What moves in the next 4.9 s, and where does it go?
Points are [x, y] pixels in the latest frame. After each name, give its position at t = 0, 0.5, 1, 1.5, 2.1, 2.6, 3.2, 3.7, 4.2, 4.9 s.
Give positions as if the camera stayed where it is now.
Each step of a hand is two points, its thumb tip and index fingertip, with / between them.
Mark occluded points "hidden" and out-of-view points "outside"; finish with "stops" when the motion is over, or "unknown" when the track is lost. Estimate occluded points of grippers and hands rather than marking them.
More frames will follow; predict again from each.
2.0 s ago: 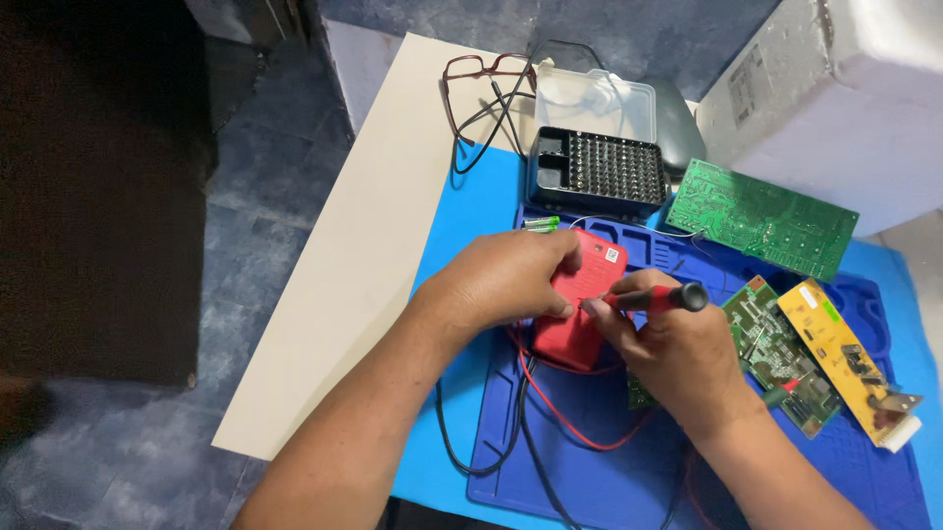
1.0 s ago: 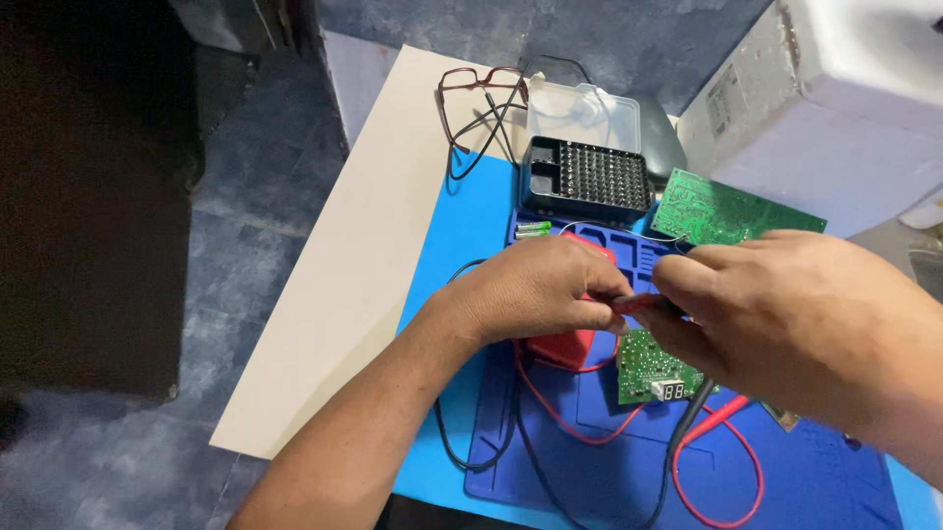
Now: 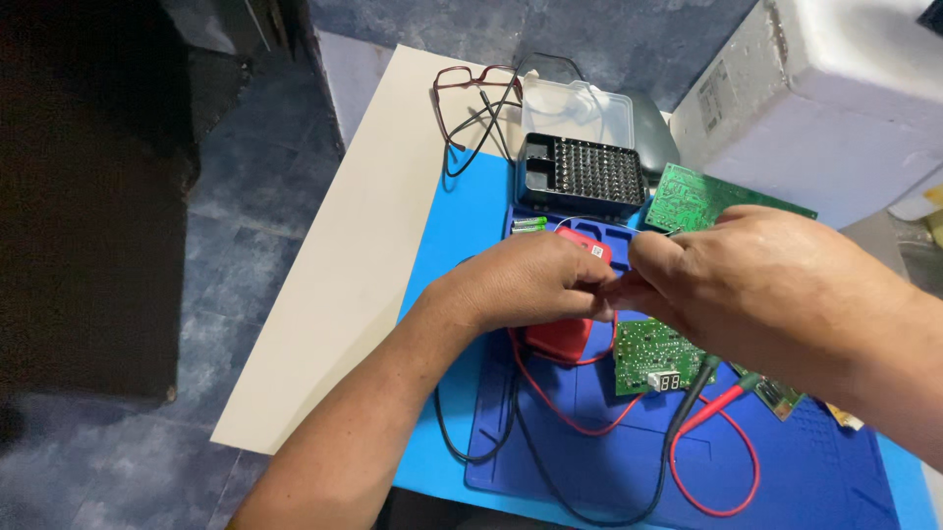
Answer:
red and black precision screwdriver: [622, 287] [625, 282] [622, 276] [624, 286] [674, 258] [655, 271] [603, 294] hidden hidden hidden
small metal screwdriver bit: hidden hidden hidden hidden hidden [594, 253] [581, 197] [621, 249] [605, 147] hidden
left hand: [605, 317]/[595, 318] [608, 318]/[606, 309] [593, 302]/[612, 293] [593, 303]/[611, 292] [598, 282]/[591, 293] [589, 263]/[607, 256] [600, 207]/[612, 225] [641, 255]/[604, 293] [587, 220]/[564, 255] [590, 214]/[584, 239]
right hand: [625, 298]/[682, 277] [634, 301]/[624, 269] [616, 289]/[674, 278] [627, 305]/[651, 286] [690, 267]/[682, 254] [663, 283]/[649, 273] [654, 275]/[642, 256] [626, 259]/[628, 269] [613, 156]/[614, 158] [597, 164]/[602, 163]

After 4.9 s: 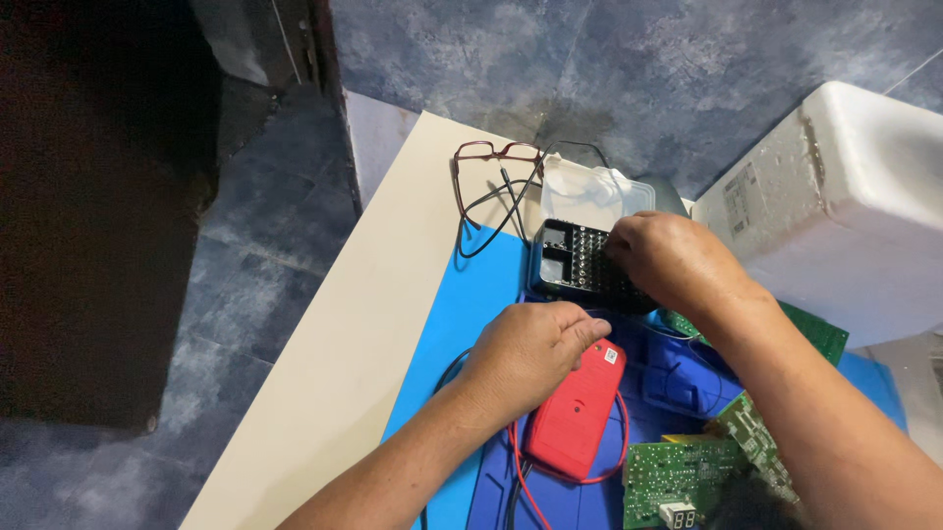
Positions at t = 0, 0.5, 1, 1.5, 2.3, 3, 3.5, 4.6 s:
black screwdriver bit case with clear lids: [589, 264] [589, 264] [589, 264] [601, 264] [599, 261] [600, 246] [601, 261] [597, 267]
left hand: [606, 322]/[597, 343] [606, 320]/[598, 339] [594, 308]/[587, 334] [566, 272]/[564, 292] [552, 288]/[540, 260] [539, 278]/[533, 242] [532, 277]/[528, 247] [533, 286]/[528, 246]
right hand: [615, 252]/[620, 250] [630, 271]/[609, 261] [637, 213]/[631, 194] [651, 166]/[676, 182] [605, 310]/[611, 278] [623, 222]/[613, 203] [595, 229]/[587, 222] [639, 254]/[628, 208]

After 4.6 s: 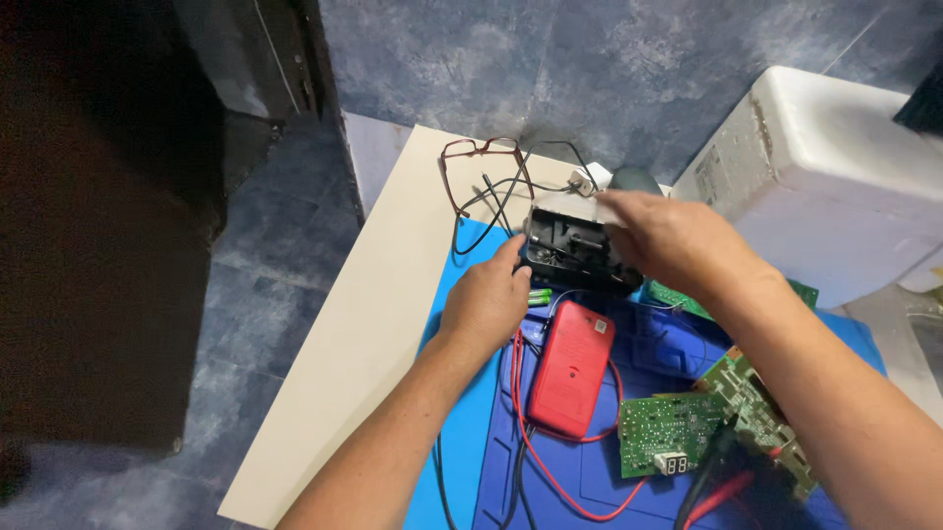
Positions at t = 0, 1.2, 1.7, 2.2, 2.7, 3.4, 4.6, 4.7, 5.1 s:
red and black precision screwdriver: hidden [615, 218] [603, 225] [631, 210] [581, 244] [577, 223] [652, 153] [664, 172] [654, 206]
left hand: [524, 270]/[518, 237] [528, 242]/[536, 230] [531, 245]/[542, 239] [532, 243]/[543, 238] [568, 263]/[568, 243] [548, 253]/[534, 239] [556, 279]/[546, 262] stops
right hand: [618, 234]/[604, 195] [620, 230]/[617, 214] [606, 229]/[601, 218] [631, 213]/[629, 203] [576, 245]/[583, 230] [594, 232]/[595, 221] [645, 175]/[649, 170] [652, 186]/[658, 190] [642, 206]/[656, 196]

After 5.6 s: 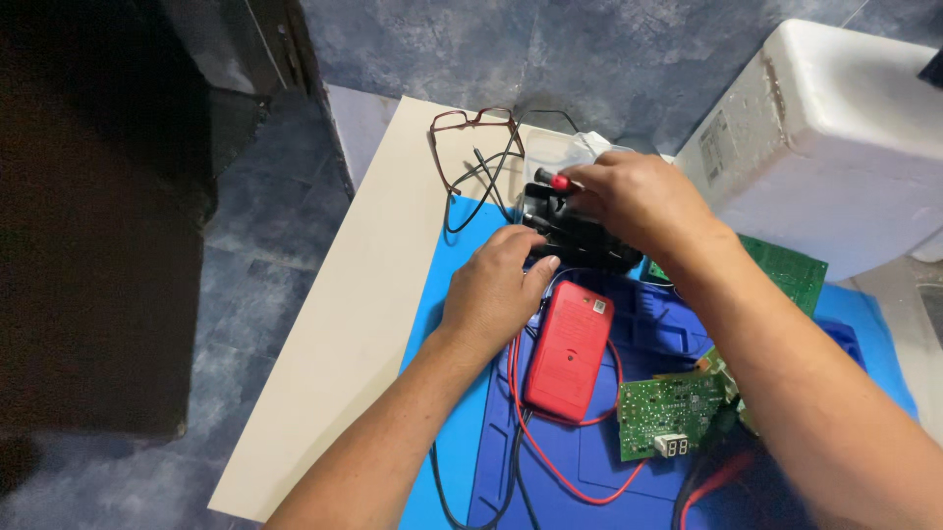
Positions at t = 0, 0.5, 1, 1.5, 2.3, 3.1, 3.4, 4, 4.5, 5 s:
red and black precision screwdriver: [569, 185] [567, 190] [571, 193] [582, 212] [572, 211] [571, 200] [572, 199] [571, 199] [571, 201] hidden
left hand: [553, 260]/[543, 243] [551, 261]/[542, 243] [552, 261]/[542, 244] [554, 263]/[544, 246] [554, 264]/[545, 248] [554, 265]/[543, 249] [553, 265]/[544, 248] [553, 266]/[544, 248] [546, 254]/[540, 240] [525, 239]/[523, 219]
right hand: [573, 202]/[570, 181] [583, 205]/[583, 188] [595, 199]/[592, 186] [601, 222]/[592, 206] [597, 228]/[589, 211] [616, 193]/[608, 182] [630, 216]/[618, 209] [615, 219]/[593, 206] [615, 164]/[621, 135] [641, 135]/[660, 155]

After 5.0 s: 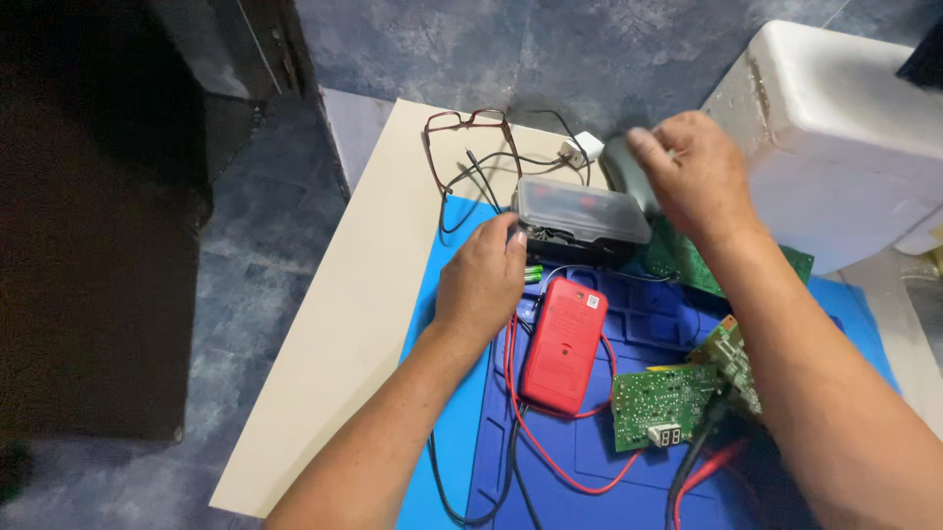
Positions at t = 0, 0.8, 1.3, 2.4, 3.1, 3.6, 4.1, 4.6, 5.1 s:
black screwdriver bit case with clear lids: [581, 221] [566, 210] [570, 208] [587, 245] [574, 247] [559, 210] [562, 223] stops
left hand: [519, 236]/[516, 217] [528, 263]/[528, 258] [528, 256]/[526, 246] [546, 257]/[548, 195] [554, 280]/[544, 218] [540, 250]/[523, 188] [521, 253]/[510, 206] [524, 255]/[513, 212] [524, 257]/[514, 215]
right hand: [630, 134]/[649, 153] [575, 245]/[583, 219] [575, 246]/[571, 195] [583, 273]/[553, 210] [582, 281]/[584, 222] [575, 243]/[577, 197] [934, 126]/outside outside outside

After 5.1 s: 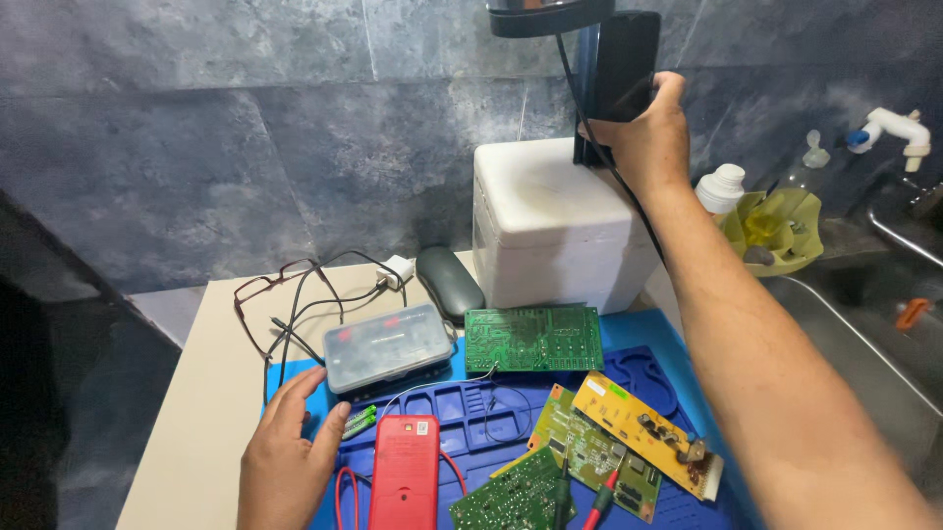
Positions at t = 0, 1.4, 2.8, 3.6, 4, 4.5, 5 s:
right hand: [586, 126]/[645, 88] [587, 117]/[646, 82] [643, 85]/[635, 100] [630, 106]/[628, 102] [622, 144]/[620, 81] [608, 98]/[627, 102] [647, 84]/[637, 96]

